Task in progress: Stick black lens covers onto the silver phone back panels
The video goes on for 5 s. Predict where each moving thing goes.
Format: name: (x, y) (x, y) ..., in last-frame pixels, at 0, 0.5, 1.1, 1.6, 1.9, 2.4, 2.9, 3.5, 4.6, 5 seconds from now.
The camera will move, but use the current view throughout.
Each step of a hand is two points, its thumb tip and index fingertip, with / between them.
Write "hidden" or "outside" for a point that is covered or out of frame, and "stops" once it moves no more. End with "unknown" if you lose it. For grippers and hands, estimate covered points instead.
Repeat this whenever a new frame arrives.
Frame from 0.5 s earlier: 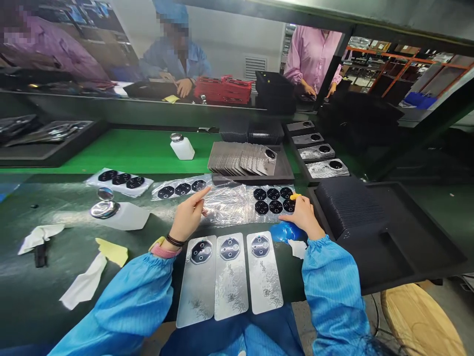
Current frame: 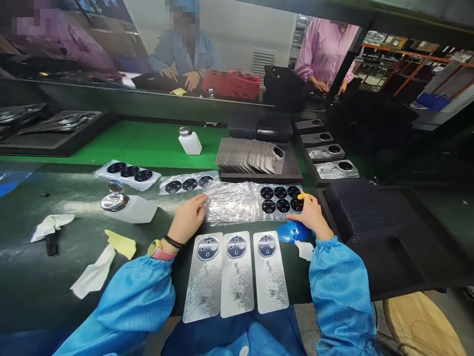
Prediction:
left hand: (202, 204)/(209, 197) (218, 208)/(221, 195) (220, 207)/(224, 192) (275, 322)/(290, 293) (277, 321)/(291, 291) stops
right hand: (283, 215)/(294, 196) (284, 214)/(296, 193) (299, 220)/(294, 219) (270, 232)/(267, 237) (269, 231)/(269, 240) (268, 235)/(268, 240) (270, 232)/(267, 243) (270, 232)/(269, 238) (267, 231)/(266, 243) (269, 237)/(266, 249)

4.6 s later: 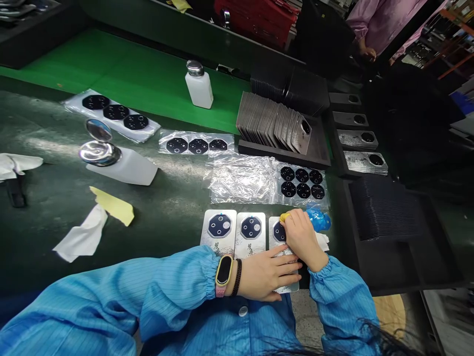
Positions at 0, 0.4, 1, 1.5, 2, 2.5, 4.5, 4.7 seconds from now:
blue protective film: (280, 230) (281, 231) (309, 224) (308, 220) hidden hidden hidden hidden
blue protective film: (251, 227) (251, 227) (251, 227) (251, 227) (251, 227) (251, 227) (247, 250) hidden
right hand: (284, 216)/(280, 227) (286, 223)/(280, 233) (319, 224)/(314, 230) (323, 211)/(317, 214) (251, 214)/(250, 220) (257, 214)/(255, 219) (255, 252)/(255, 263) (278, 236)/(277, 247)

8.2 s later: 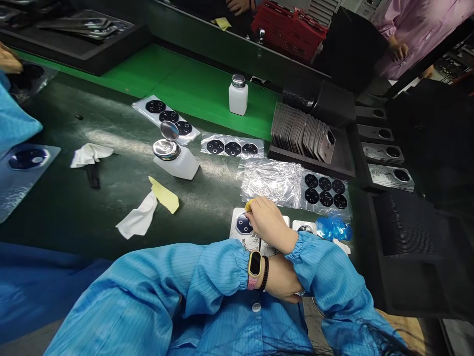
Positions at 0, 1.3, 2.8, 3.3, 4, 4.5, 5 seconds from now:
small white wiping cloth: (342, 246) (342, 246) (342, 246) (342, 246) (339, 276) (310, 295) (300, 314)
blue protective film: (244, 223) (245, 239) (326, 223) hidden hidden hidden hidden
left hand: (300, 298)/(309, 290) (303, 302)/(307, 288) (296, 294)/(310, 273) (283, 299)/(292, 276) (309, 269)/(312, 271) (313, 275)/(318, 280) (311, 291)/(316, 305)
right hand: (246, 212)/(246, 213) (251, 239)/(255, 248) (339, 215)/(335, 220) (347, 226)/(339, 223) (338, 265)/(337, 268) (292, 296)/(301, 278) (281, 311)/(304, 277)

